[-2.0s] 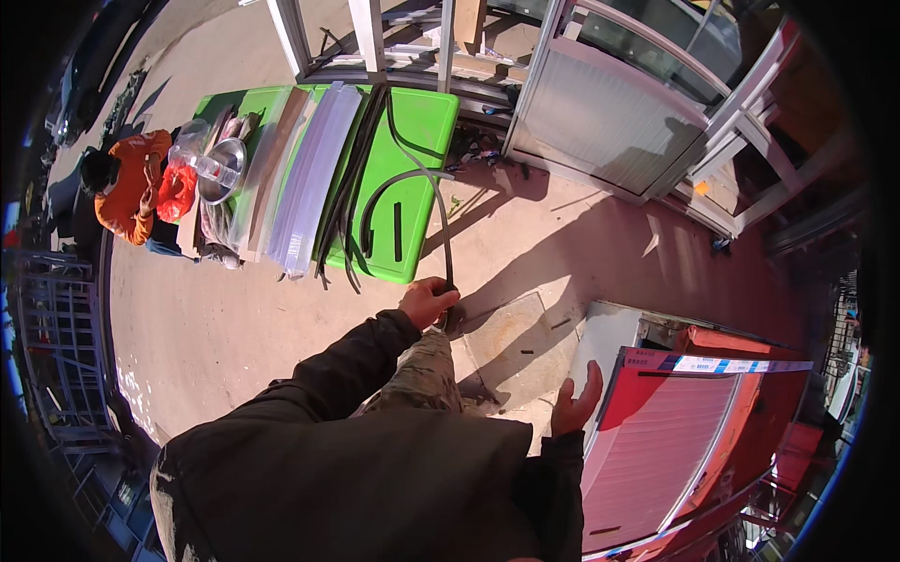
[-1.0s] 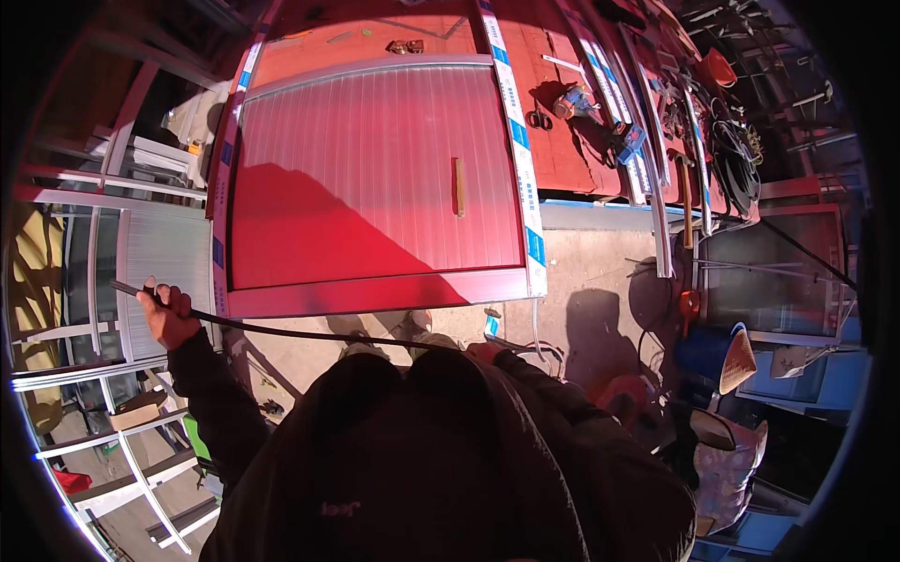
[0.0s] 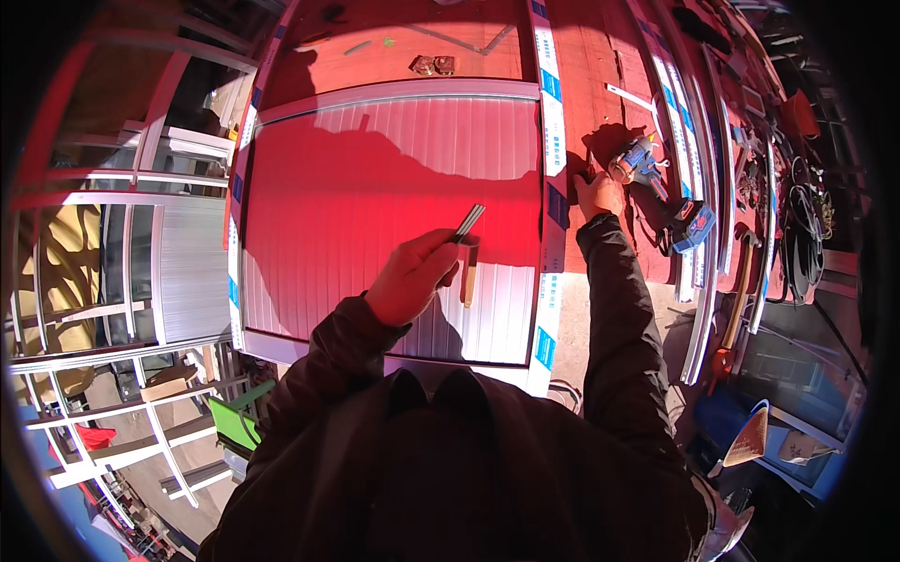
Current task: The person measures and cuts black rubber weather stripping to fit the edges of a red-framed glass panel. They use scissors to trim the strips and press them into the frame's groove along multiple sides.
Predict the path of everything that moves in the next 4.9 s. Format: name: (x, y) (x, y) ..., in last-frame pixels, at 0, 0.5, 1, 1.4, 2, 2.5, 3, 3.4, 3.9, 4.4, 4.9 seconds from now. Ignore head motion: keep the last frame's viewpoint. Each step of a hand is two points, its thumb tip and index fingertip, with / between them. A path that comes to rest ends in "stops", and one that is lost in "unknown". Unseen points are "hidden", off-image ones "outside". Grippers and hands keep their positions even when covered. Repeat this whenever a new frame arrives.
long black rubber strip: (461, 230) (496, 251) (546, 325) (554, 354) (540, 303) (519, 247) (545, 261) (535, 244) (545, 247) (546, 260) (516, 324)
black-handled scissors: (588, 171) (595, 240) (550, 434) (550, 459) (582, 366) (573, 286) (606, 311) (579, 274) (575, 272) (571, 273) (578, 270)
left hand: (452, 246)/(476, 246) (498, 270)/(497, 254) (541, 353)/(564, 337) (548, 384)/(570, 370) (530, 317)/(534, 320) (523, 260)/(516, 248) (544, 270)/(540, 263) (533, 256)/(528, 240) (541, 260)/(544, 245) (540, 269)/(539, 255) (514, 343)/(511, 343)
right hand: (574, 179)/(595, 180) (602, 232)/(593, 229) (541, 424)/(534, 393) (541, 433)/(533, 421) (568, 361)/(557, 358) (564, 287)/(563, 289) (609, 299)/(596, 308) (571, 272)/(566, 272) (570, 278)/(568, 276) (564, 280)/(568, 275) (573, 273)/(573, 269)

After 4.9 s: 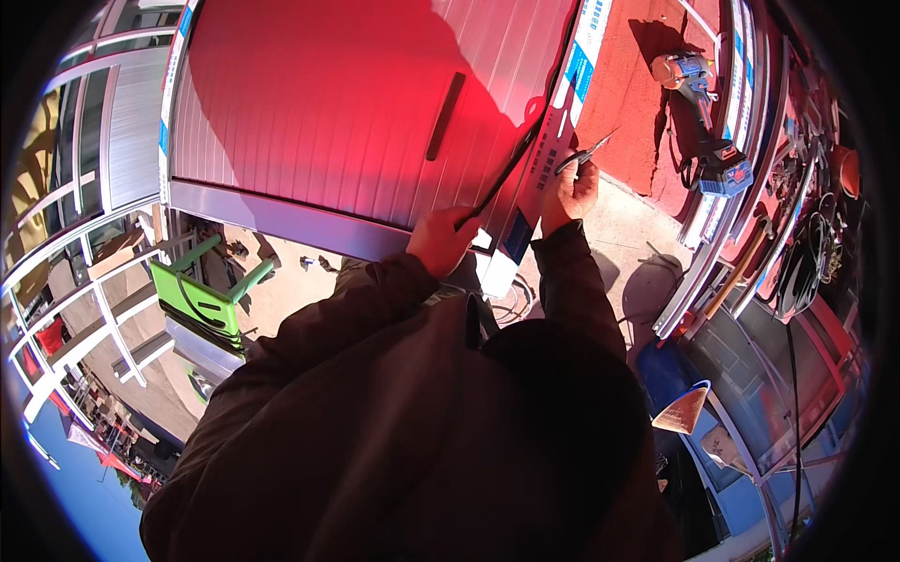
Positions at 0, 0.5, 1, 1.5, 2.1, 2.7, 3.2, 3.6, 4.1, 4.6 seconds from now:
long black rubber strip: (485, 201) (488, 255) (493, 257) (504, 253) (470, 201) (722, 96) (662, 222) stops
cut piece of black rubber strip: hidden hidden hidden hidden (524, 142) (524, 142) (511, 160) (506, 165) (510, 167) (507, 175)
black-handled scissors: (582, 156) (533, 278) (517, 281) (522, 278) (478, 272) (769, 292) (636, 110) stops
left hand: (478, 222)/(474, 223) (487, 262)/(491, 272) (492, 265)/(496, 280) (498, 260)/(508, 270) (417, 108)/(441, 111) unknown
right hand: (571, 159)/(572, 155) (529, 288)/(536, 292) (523, 296)/(541, 294) (530, 289)/(552, 289) (492, 258)/(471, 270) (761, 276)/(742, 268) (614, 116)/(631, 119) (590, 166)/(594, 166) (523, 255)/(504, 257) (524, 251)/(505, 254)

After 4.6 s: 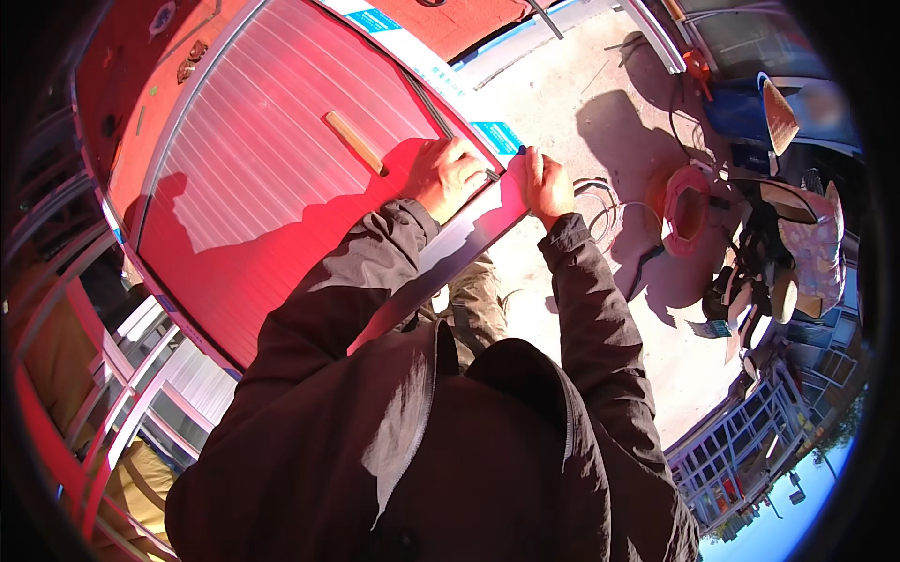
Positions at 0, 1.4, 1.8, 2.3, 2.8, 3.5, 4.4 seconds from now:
cut piece of black rubber strip: (439, 121) (447, 117) (456, 120) (456, 113) (443, 103) (435, 94) (386, 62)
short flat wooden stick: (356, 142) (356, 142) (356, 142) (356, 142) (356, 142) (356, 142) (340, 129)
left hand: (479, 176)/(479, 169) (447, 131)/(447, 122) (456, 128)/(450, 123) (448, 114)/(445, 109) (422, 96)/(426, 90) (427, 91)/(420, 83) (365, 133)/(338, 135)
right hand: (529, 149)/(527, 170) (477, 155)/(510, 121) (481, 146)/(507, 123) (476, 137)/(504, 109) (446, 114)/(477, 85) (444, 105)/(466, 85) (386, 48)/(392, 23)

